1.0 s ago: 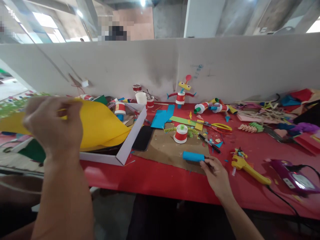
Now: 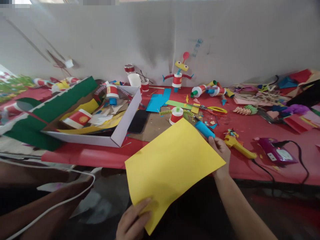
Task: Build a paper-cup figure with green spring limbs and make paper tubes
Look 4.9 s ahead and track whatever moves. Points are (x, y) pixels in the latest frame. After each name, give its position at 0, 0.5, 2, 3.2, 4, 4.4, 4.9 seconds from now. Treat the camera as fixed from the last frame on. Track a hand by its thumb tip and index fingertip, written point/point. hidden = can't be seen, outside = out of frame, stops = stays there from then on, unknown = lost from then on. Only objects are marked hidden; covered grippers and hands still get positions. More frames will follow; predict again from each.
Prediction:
yellow paper sheet: (170, 168) (165, 169) (170, 154) (165, 153) (171, 154) stops
blue paper tube: (205, 130) (199, 131) (196, 129) stops
left hand: (146, 224)/(153, 216) (130, 184)/(132, 185) (140, 157)/(139, 157) (132, 160)/(133, 158) (141, 153)/(133, 161) (140, 152)/(134, 151) (138, 154)/(133, 154)
right hand: (210, 139)/(206, 139) (206, 136)/(205, 138) (203, 164)/(203, 164) (204, 167)/(200, 161) (205, 172)/(203, 166) (207, 174)/(206, 166) (207, 170)/(202, 164)

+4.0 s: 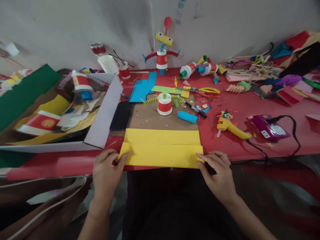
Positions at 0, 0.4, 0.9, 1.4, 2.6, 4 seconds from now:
yellow paper sheet: (162, 149) (161, 149) (160, 148) (158, 145) (156, 146) (148, 149)
blue paper tube: (187, 117) (187, 117) (187, 117) (187, 117) (187, 117) (189, 140)
left hand: (127, 153)/(120, 163) (126, 152)/(119, 151) (125, 154)/(119, 155) (127, 160)/(144, 150) (138, 175)/(119, 159) (183, 156)/(189, 141)
right hand: (200, 161)/(197, 156) (201, 163)/(200, 155) (201, 160)/(196, 154) (195, 145)/(190, 143) (177, 167)/(171, 150) (195, 153)/(200, 138)

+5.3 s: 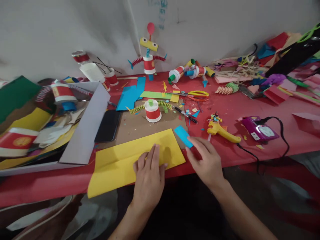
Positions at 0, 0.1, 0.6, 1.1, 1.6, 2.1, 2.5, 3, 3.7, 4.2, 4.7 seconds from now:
yellow paper sheet: (134, 161) (130, 161) (132, 162) (136, 175) (134, 161) (134, 161) (134, 161) (134, 160) (136, 160) (137, 159) (137, 156)
blue paper tube: (183, 137) (184, 130) (174, 137) stops
left hand: (164, 163)/(160, 146) (160, 162)/(154, 146) (154, 165)/(153, 156) (96, 195)/(97, 187) (101, 183)/(98, 179) (101, 183)/(97, 170) (102, 184)/(103, 173) (102, 185)/(109, 177) (118, 198)/(140, 176) (115, 197)/(137, 177) (110, 194)/(122, 178)
right hand: (189, 148)/(187, 137) (189, 140)/(188, 129) (176, 166)/(180, 151) (183, 170)/(179, 171) (178, 161)/(180, 152) (178, 160)/(175, 145) (178, 160)/(173, 157) (182, 167)/(171, 160) (159, 188)/(160, 167) (148, 196)/(144, 174) (182, 181)/(180, 167)

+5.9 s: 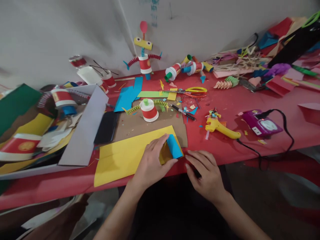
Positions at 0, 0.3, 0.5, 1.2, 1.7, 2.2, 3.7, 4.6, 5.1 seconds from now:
yellow paper sheet: (133, 157) (133, 157) (133, 157) (133, 157) (141, 158) (127, 175) (59, 12) (82, 67) (64, 60)
blue paper tube: (174, 146) (176, 146) (176, 146) (183, 147) (174, 117) stops
left hand: (175, 158)/(170, 135) (175, 158)/(171, 135) (175, 159)/(173, 136) (135, 175)/(141, 168) (106, 176)/(98, 165) (92, 196)/(69, 190) (97, 95)/(93, 89) (109, 99)/(105, 96) (100, 97)/(95, 96)
right hand: (190, 165)/(186, 156) (190, 165)/(185, 157) (190, 165)/(185, 156) (183, 161)/(183, 145) (174, 121)/(172, 111) (172, 160)/(172, 148) unknown

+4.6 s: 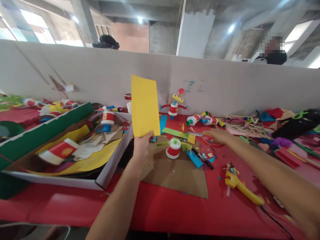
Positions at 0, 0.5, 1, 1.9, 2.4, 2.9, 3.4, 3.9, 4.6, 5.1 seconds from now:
yellow paper sheet: (145, 107) (138, 102) (131, 99) (144, 107) (145, 109) (151, 106) (151, 117) stops
paper cup with green spring limbs: (174, 148) (174, 148) (176, 132) (176, 124) stops
red and yellow scissors: (204, 137) (204, 137) (204, 138) (204, 139) (204, 140) (218, 128) (196, 153) (189, 161) (180, 170) (180, 169)
left hand: (154, 131)/(149, 127) (149, 129)/(144, 126) (145, 127)/(139, 126) (154, 130)/(149, 127) (155, 134)/(150, 131) (160, 135)/(155, 135) (160, 135)/(155, 132) stops
right hand: (212, 141)/(203, 134) (194, 140)/(190, 130) (176, 133)/(176, 125) (207, 143)/(207, 141) (206, 145)/(205, 141) (223, 133)/(213, 126) (204, 149)/(186, 151) unknown

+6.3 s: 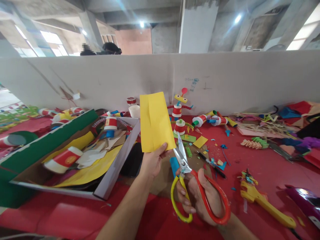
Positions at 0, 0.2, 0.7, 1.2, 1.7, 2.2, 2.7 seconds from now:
yellow paper sheet: (156, 123) (160, 123) (162, 124) (163, 122) (162, 120) (158, 137) (152, 138)
red and yellow scissors: (187, 175) (189, 172) (191, 171) (195, 171) (195, 171) (189, 176) (188, 181)
left hand: (167, 144)/(161, 136) (171, 146)/(165, 138) (175, 149)/(168, 141) (173, 147)/(165, 137) (172, 150)/(163, 138) (171, 161)/(163, 151) (135, 137)/(147, 138)
right hand: (199, 167)/(180, 176) (200, 165)/(181, 175) (202, 165)/(183, 173) (208, 164)/(184, 169) (208, 163)/(184, 170) (196, 165)/(182, 177) (196, 172)/(185, 197)

